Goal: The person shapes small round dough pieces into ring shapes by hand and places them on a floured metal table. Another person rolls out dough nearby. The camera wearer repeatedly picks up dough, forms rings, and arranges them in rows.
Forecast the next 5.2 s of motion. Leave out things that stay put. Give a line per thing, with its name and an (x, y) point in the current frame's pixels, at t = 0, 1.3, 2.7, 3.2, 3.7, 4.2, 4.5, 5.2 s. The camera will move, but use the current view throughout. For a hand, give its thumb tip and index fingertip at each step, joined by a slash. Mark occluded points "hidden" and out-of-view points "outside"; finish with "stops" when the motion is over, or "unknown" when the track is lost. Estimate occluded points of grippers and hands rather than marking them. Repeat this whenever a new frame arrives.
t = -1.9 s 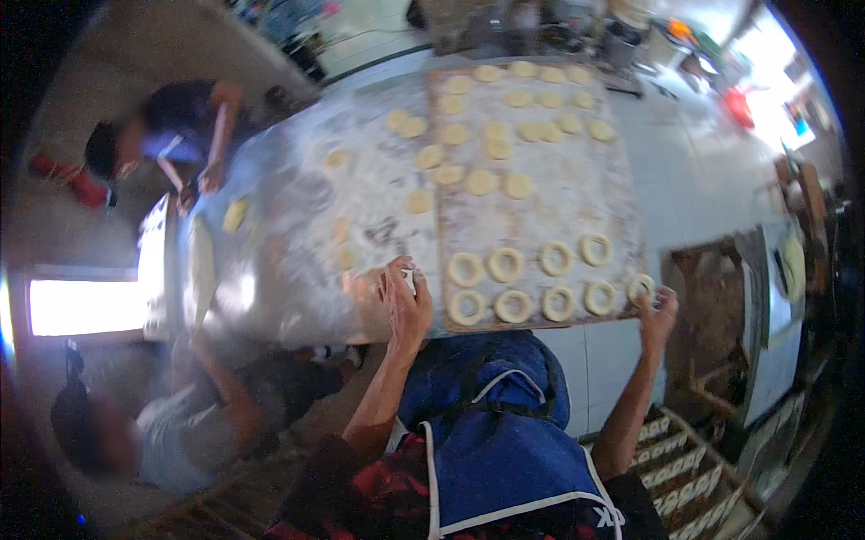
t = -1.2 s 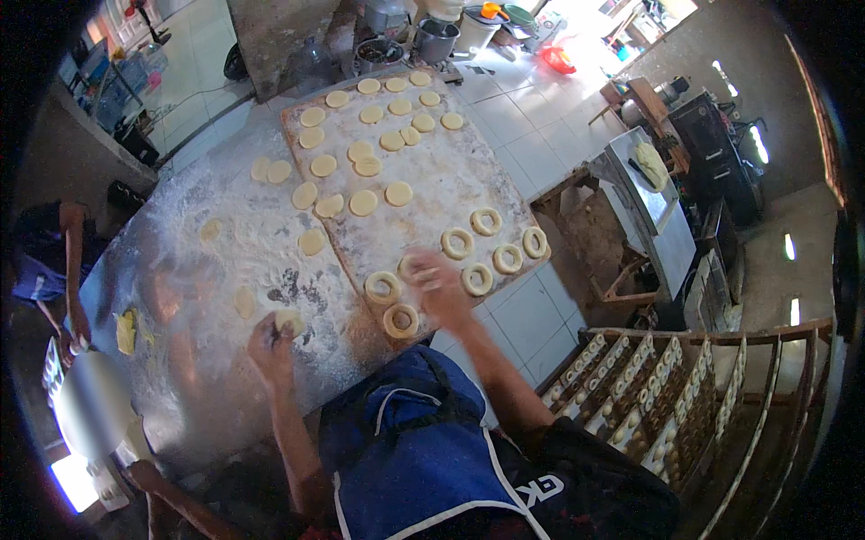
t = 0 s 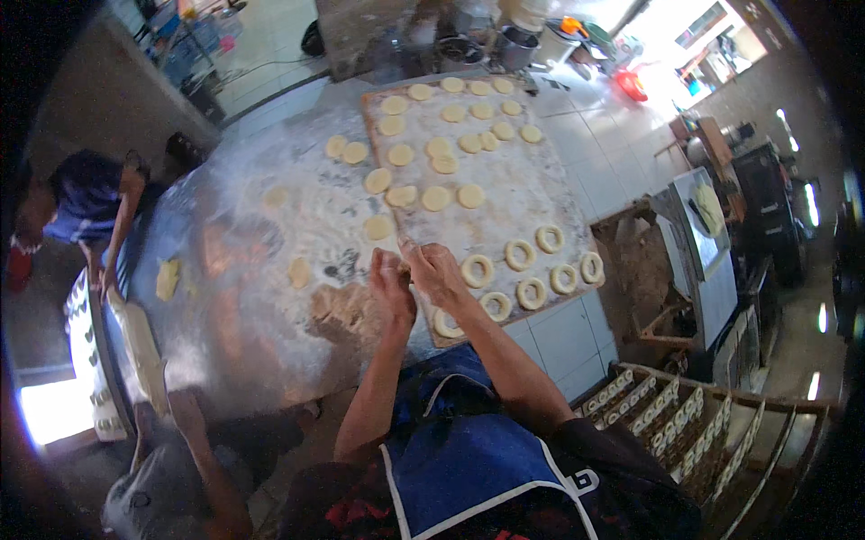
pale dough piece: (403, 267) (579, 231) stops
pale dough piece: (470, 196) (470, 196) (320, 277) (355, 278) (449, 221) (542, 201) (562, 203) (568, 201)
left hand: (385, 256)/(394, 264) (573, 229)/(563, 219) (317, 287)/(317, 276) (353, 292)/(337, 256) (425, 205)/(433, 208) (521, 183)/(526, 200) (540, 184)/(543, 198) (552, 181)/(545, 182)
right hand: (409, 250)/(412, 267) (586, 240)/(590, 228) (332, 282)/(330, 260) (349, 253)/(341, 251) (456, 187)/(446, 193) (563, 179)/(551, 174) (587, 181)/(567, 177) (576, 206)/(587, 185)

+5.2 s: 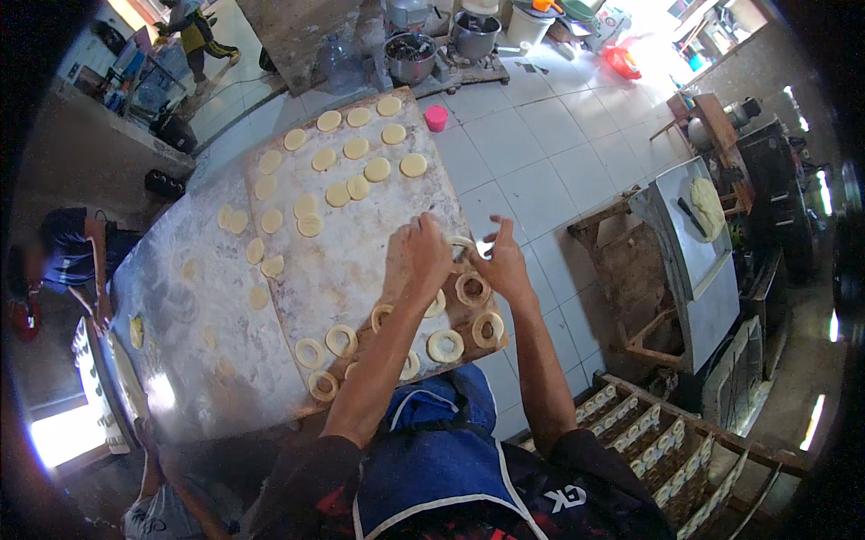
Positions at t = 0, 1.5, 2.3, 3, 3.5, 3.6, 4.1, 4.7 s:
pale dough piece: (259, 296) (261, 297) (223, 328) (237, 334) (261, 321) (262, 320) (317, 304) (411, 254)
pale dough piece: (273, 266) (225, 327) (217, 333) stops
left hand: (439, 225)/(434, 226) (228, 323)/(217, 321) (223, 331)/(230, 319) (246, 340)/(234, 313) (243, 325)/(247, 320) (246, 320)/(259, 315) (292, 293)/(311, 298) (383, 237)/(386, 242)
right hand: (475, 252)/(493, 221) (259, 293)/(259, 276) (232, 327)/(230, 304) (237, 321)/(232, 307) (258, 306)/(263, 300) (259, 295)/(263, 297) (309, 284)/(326, 308) (418, 269)/(428, 255)

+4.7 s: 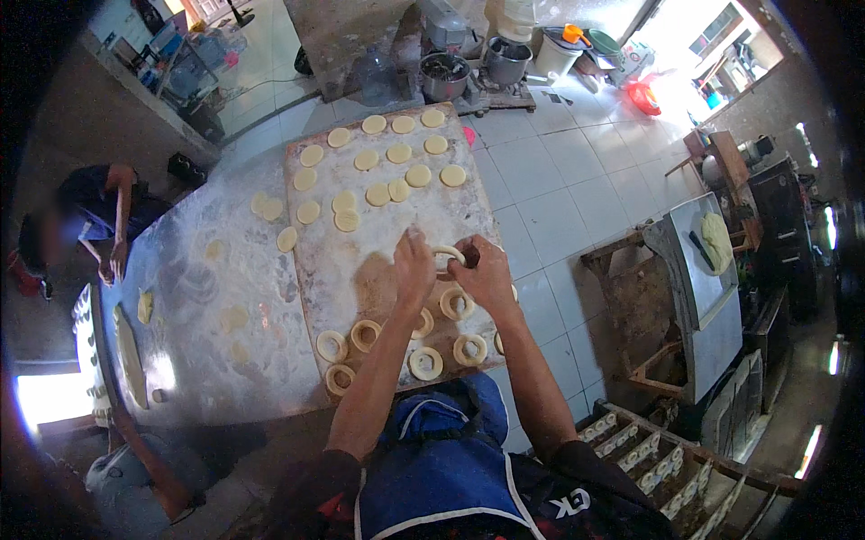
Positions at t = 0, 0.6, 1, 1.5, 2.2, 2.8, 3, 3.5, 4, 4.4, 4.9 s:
pale dough piece: (238, 314) (238, 314) (239, 317) (240, 328) (257, 326) (323, 296) (346, 293) (394, 293) (403, 275) stops
left hand: (421, 237)/(422, 244) (365, 267)/(351, 257) (246, 317)/(238, 307) (241, 330)/(243, 324) (245, 328)/(243, 312) (307, 276)/(321, 277) (323, 271)/(336, 278) (377, 271)/(380, 275) (397, 266)/(390, 258) (265, 300)/(253, 292) (233, 322)/(229, 314)
right hand: (453, 270)/(463, 258) (450, 282)/(450, 262) (305, 323)/(298, 303) (245, 329)/(246, 307) (262, 307)/(272, 318) (323, 274)/(334, 297) (349, 270)/(360, 297) (395, 279)/(399, 290) (435, 285)/(434, 262) (433, 282)/(433, 262) (246, 329)/(247, 313)

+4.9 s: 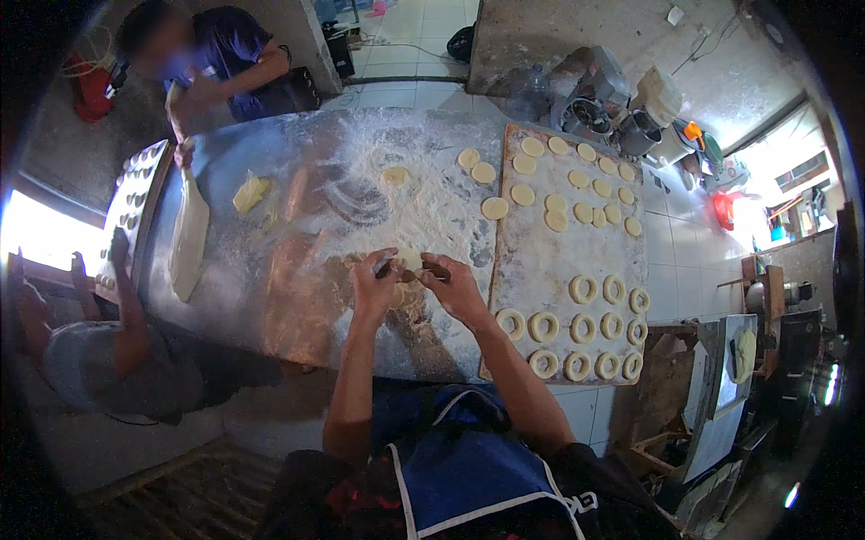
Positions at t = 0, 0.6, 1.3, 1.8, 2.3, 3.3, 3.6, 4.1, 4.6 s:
pale dough piece: (407, 261) (405, 271) (467, 268) (517, 274) (554, 290) stops
pale dough piece: (397, 293) (397, 293) (397, 293) (397, 293) (397, 293) (397, 293) (406, 289) (396, 285) (434, 279)
left hand: (401, 262)/(395, 251) (403, 277)/(392, 253) (446, 248)/(455, 256) (494, 252)/(500, 259) (532, 268)/(528, 268) (377, 303)/(367, 293) (397, 299)/(388, 290) (391, 288)/(391, 275) (409, 272)/(409, 265)
right hand: (422, 276)/(427, 260) (412, 278)/(409, 248) (479, 250)/(471, 270) (522, 257)/(516, 276) (561, 277)/(549, 280) (513, 309)/(514, 292) (425, 295)/(425, 277) (401, 293)/(405, 262) (452, 253)/(435, 282)

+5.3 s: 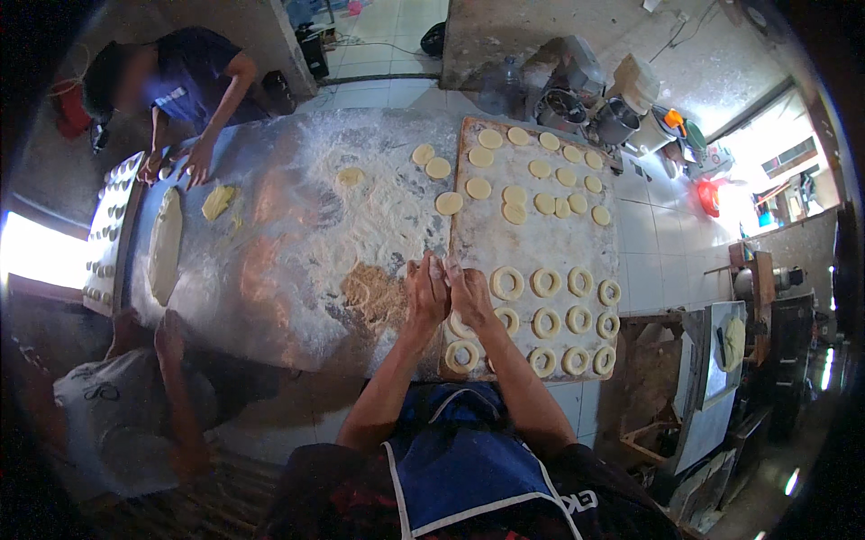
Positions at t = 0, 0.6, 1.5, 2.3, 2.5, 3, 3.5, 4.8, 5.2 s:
pale dough piece: (446, 281) (466, 294) (469, 280) stops
pale dough piece: (514, 212) (514, 212) (509, 215) (394, 271) (385, 270) (386, 273) (439, 273) (474, 245) (473, 243)
pale dough disc: (449, 202) (449, 202) (449, 202) (344, 246) stops
left hand: (431, 264)/(435, 264) (444, 273)/(445, 271) (447, 207)/(437, 188) (389, 275)/(389, 269) (385, 271)/(381, 260) (381, 274)/(378, 256) (422, 254)/(427, 263) (452, 229)/(443, 219) (459, 240)/(453, 229)
right hand: (449, 263)/(445, 283) (475, 289)/(475, 289) (508, 220)/(512, 208) (403, 275)/(412, 261) (394, 275)/(406, 250) (407, 269)/(406, 264) (451, 249)/(436, 277) (494, 241)/(500, 223) (510, 203)/(514, 193)

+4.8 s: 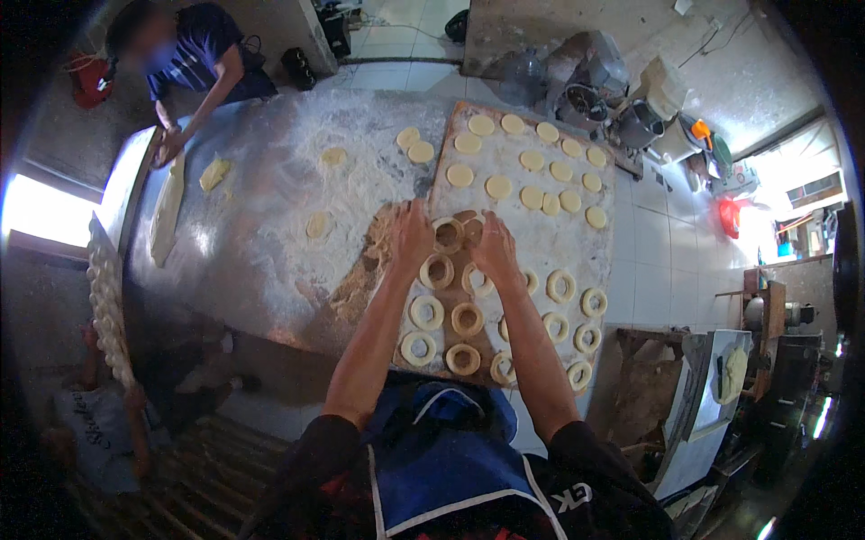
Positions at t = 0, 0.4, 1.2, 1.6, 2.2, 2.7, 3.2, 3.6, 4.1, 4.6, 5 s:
pale dough piece: (499, 186) (500, 191) (369, 235) (361, 244) (407, 248) (455, 261) (481, 268) (483, 239) stops
pale dough piece: (531, 197) (531, 197) (531, 197) (531, 197) (531, 197) (531, 197) (531, 197) (531, 197) (507, 195) (415, 198) (362, 227)
left hand: (430, 216)/(422, 206) (434, 229)/(429, 216) (362, 236)/(368, 231) (356, 241)/(355, 227) (384, 228)/(396, 240) (432, 237)/(446, 245) (455, 240)/(464, 241) (451, 226)/(447, 208) (433, 230)/(429, 212) (347, 265)/(344, 256) (353, 243)/(352, 229)
right hand: (472, 233)/(481, 214) (498, 194)/(504, 184) (377, 242)/(388, 225) (366, 251)/(378, 226) (429, 221)/(418, 241) (465, 241)/(460, 268) (486, 248)/(485, 268) (507, 258)/(517, 234) (489, 206)/(492, 190) (423, 197)/(429, 186) (378, 232)/(389, 217)

